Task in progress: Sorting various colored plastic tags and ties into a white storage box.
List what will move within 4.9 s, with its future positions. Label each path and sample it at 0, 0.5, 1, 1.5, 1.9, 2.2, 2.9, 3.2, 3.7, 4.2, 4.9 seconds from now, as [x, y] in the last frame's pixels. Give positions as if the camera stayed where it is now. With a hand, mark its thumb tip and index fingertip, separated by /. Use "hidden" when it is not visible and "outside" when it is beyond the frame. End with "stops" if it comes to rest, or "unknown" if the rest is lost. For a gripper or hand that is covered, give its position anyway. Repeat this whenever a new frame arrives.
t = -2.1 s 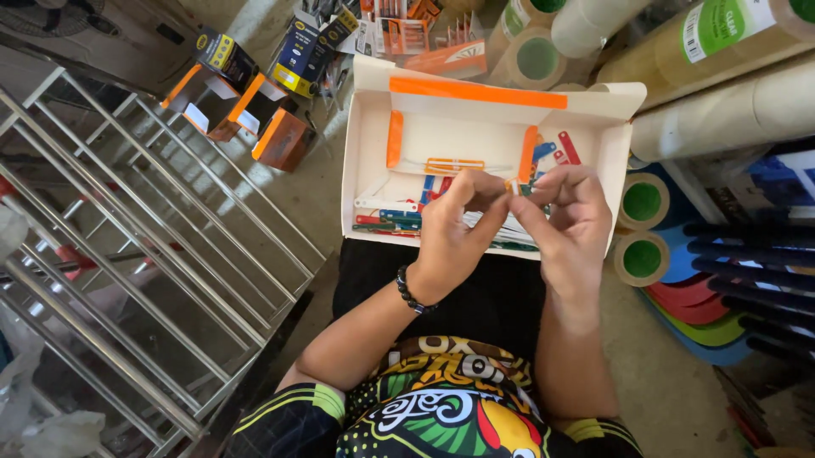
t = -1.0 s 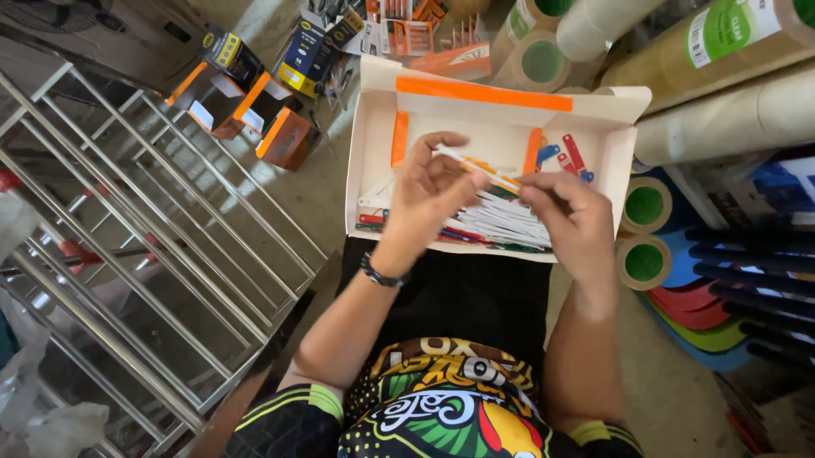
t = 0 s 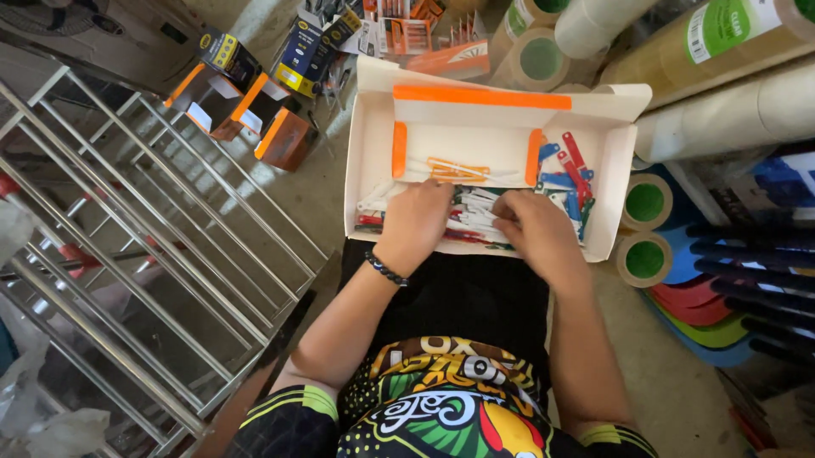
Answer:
red plastic tag: hidden hidden hidden hidden [459, 205] [460, 202] [490, 187] [489, 178] [464, 174] [483, 173] [498, 182]
white plastic tie: hidden hidden hidden hidden hidden [510, 201] [540, 205] [530, 202] [498, 203] [513, 209] [500, 184]
left hand: [442, 201]/[439, 200] [464, 187]/[472, 169] [454, 164]/[454, 163] [437, 195]/[443, 188] [435, 204]/[438, 203] [443, 206]/[445, 203] [473, 171]/[482, 171] [481, 179]/[491, 177] [451, 167]/[467, 159] [481, 176]/[489, 155] [490, 199]/[486, 181]
right hand: [496, 226]/[501, 214] [508, 187]/[510, 182] [544, 198]/[548, 188] [519, 211]/[515, 200] [520, 220]/[513, 210] [526, 215]/[522, 201] [507, 212]/[512, 209] [507, 205]/[516, 200] [507, 214]/[505, 204] [501, 202]/[510, 191] [502, 196]/[509, 188]

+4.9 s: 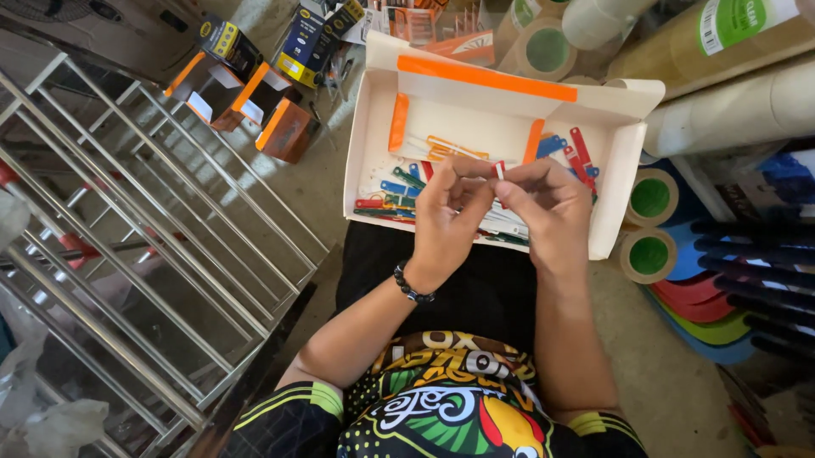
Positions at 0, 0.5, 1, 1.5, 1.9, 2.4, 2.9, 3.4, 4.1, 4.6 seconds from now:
red plastic tag: [499, 172] [508, 193] [443, 139] [458, 137] stops
white plastic tie: [500, 174] [509, 188] [434, 136] [458, 135] [458, 135] hidden hidden hidden hidden hidden
blue plastic tag: hidden hidden hidden [464, 194] [458, 184] [461, 167] [466, 148] [458, 135] [476, 150] [476, 182]
white plastic tie: hidden hidden hidden hidden hidden [505, 185] [520, 181] [516, 186] [512, 196] [486, 192]
left hand: [491, 189]/[486, 171] [502, 192]/[497, 182] [420, 140]/[391, 103] [449, 191]/[452, 186] [463, 189]/[461, 159] [453, 159]/[444, 134] [431, 143]/[427, 134] [425, 143]/[432, 129] [444, 159]/[455, 146] [455, 170]/[464, 144]
right hand: [503, 187]/[510, 178] [510, 149]/[507, 149] [465, 147]/[463, 138] [510, 207]/[514, 199] [508, 209]/[514, 200] [521, 210]/[523, 204] [529, 197]/[532, 189] [523, 203]/[526, 195] [518, 197]/[517, 189] [507, 217]/[501, 190]

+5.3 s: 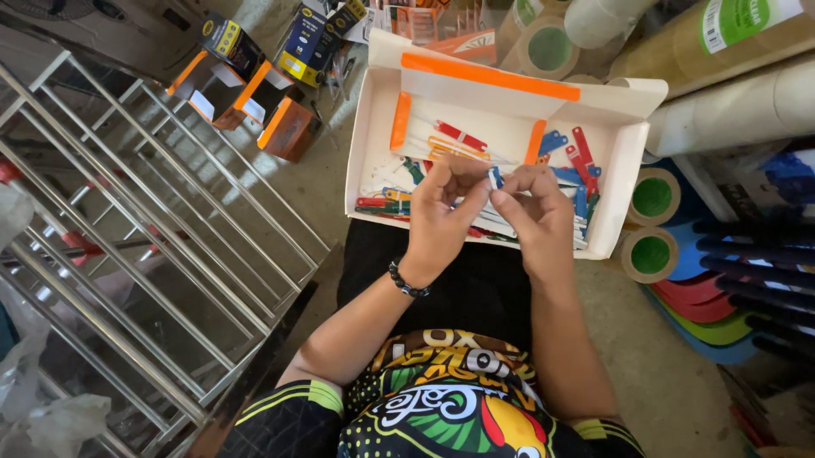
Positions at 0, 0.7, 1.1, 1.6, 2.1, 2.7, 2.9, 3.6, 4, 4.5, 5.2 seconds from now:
blue plastic tag: [497, 178] [493, 171] [470, 170] [452, 152] [454, 144] stops
white plastic tie: [493, 181] [491, 167] [470, 164] [453, 147] [461, 142] [461, 142] [461, 142] hidden hidden hidden hidden
dark green plastic tag: hidden hidden hidden hidden hidden [474, 183] [489, 167] [492, 180] [491, 171] [499, 183] [498, 179]
white plastic tie: hidden hidden hidden hidden hidden [534, 182] [536, 189] [526, 227] [512, 191] [511, 194] [507, 197]
left hand: [488, 187]/[482, 172] [485, 184]/[468, 145] [457, 165]/[435, 128] [435, 156]/[414, 117] [452, 192]/[461, 185] [456, 185]/[453, 175] [450, 167]/[450, 162] [456, 167]/[460, 160] [489, 172]/[500, 161] [498, 183]/[496, 163] [496, 176]/[493, 159]
right hand: [497, 197]/[507, 194] [499, 182]/[506, 173] [501, 203]/[495, 194] [494, 169]/[491, 160] [504, 213]/[511, 199] [542, 190]/[541, 182] [542, 196]/[539, 182] [531, 203]/[530, 185] [511, 197]/[519, 190] [523, 186]/[527, 174] [513, 177]/[523, 171]

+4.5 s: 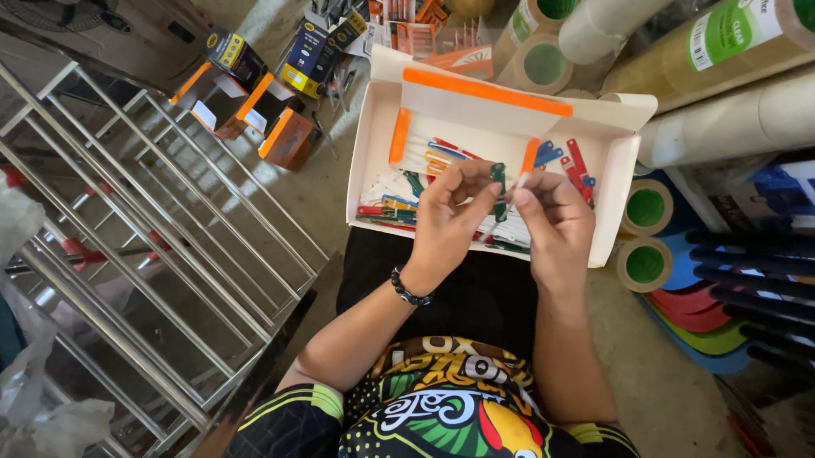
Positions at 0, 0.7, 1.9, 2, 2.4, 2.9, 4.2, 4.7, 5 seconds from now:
dark green plastic tag: [498, 191] [496, 187] [458, 164] [450, 163] [456, 166] [389, 135] [500, 183] [504, 186] [514, 200]
white plastic tie: [509, 201] [505, 205] [466, 161] [458, 162] [473, 177] [395, 138] [493, 186] [500, 183] [510, 193]
left hand: [496, 191]/[494, 172] [495, 184]/[492, 167] [451, 159]/[449, 148] [441, 153]/[441, 147] [443, 162]/[442, 153] [353, 127]/[351, 120] [488, 190]/[479, 183] [494, 196]/[487, 190] [501, 199]/[494, 190]
right hand: [521, 194]/[525, 182] [511, 186]/[520, 179] [502, 183]/[500, 179] [495, 210]/[498, 205] [514, 224]/[517, 214] [552, 247]/[555, 237] [501, 202]/[511, 195] [506, 194]/[520, 190] [504, 173]/[508, 179]

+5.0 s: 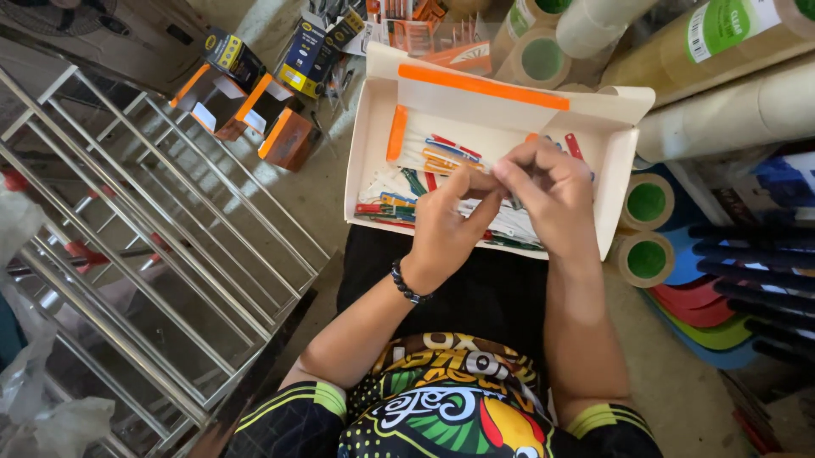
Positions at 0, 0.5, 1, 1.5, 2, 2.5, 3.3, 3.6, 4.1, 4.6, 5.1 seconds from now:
dark green plastic tag: [512, 195] [510, 202] [471, 146] [450, 153] stops
white plastic tie: [508, 188] [509, 194] [473, 148] [454, 155] stops
white plastic tag: hidden hidden hidden hidden hidden hidden [505, 201] [515, 203] [479, 176] [480, 168] [498, 189]
white plastic tie: hidden hidden hidden hidden hidden [538, 200] [535, 221] [567, 220] [530, 189] [524, 253] [519, 231]
left hand: [499, 194]/[491, 185] [497, 187]/[491, 182] [420, 146]/[402, 123] [461, 207]/[469, 203] [438, 199]/[442, 199] [450, 223]/[452, 217] [472, 178]/[479, 164] [485, 185]/[487, 165] [456, 167]/[465, 152] [452, 166]/[458, 153] [461, 181]/[470, 172]
right hand: [502, 168]/[506, 173] [501, 150]/[502, 156] [500, 162]/[500, 152] [502, 220]/[509, 209] [543, 217]/[545, 206] [546, 209]/[546, 198] [517, 214]/[531, 209] [511, 204]/[529, 208] [537, 207]/[530, 196] [523, 228]/[510, 223] [523, 223]/[518, 195]

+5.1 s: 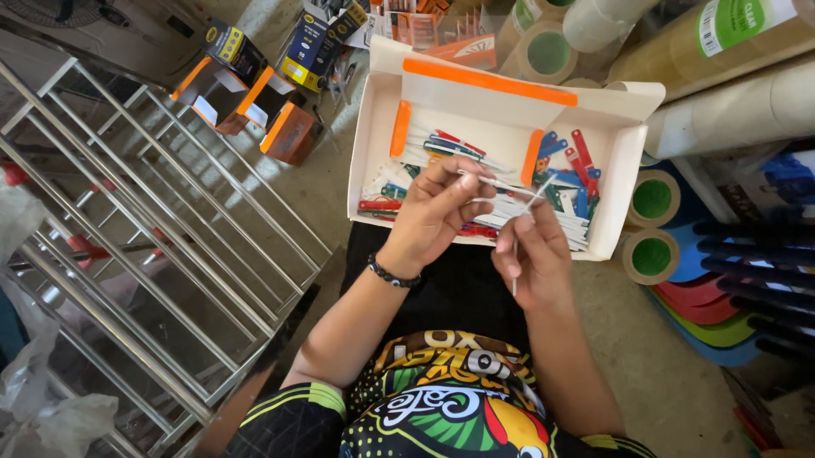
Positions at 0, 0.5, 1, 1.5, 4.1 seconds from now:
white plastic tag: [499, 186] [480, 180] [493, 184] [497, 191] hidden
white plastic tie: [521, 229] [499, 218] [501, 195] [496, 189] hidden
left hand: [462, 177]/[471, 169] [467, 168]/[474, 139] [487, 188]/[479, 172] [487, 194]/[482, 178] [455, 216]/[455, 217]
right hand: [525, 220]/[520, 192] [505, 232]/[501, 202] [504, 204]/[510, 205] [504, 206]/[511, 211] unknown

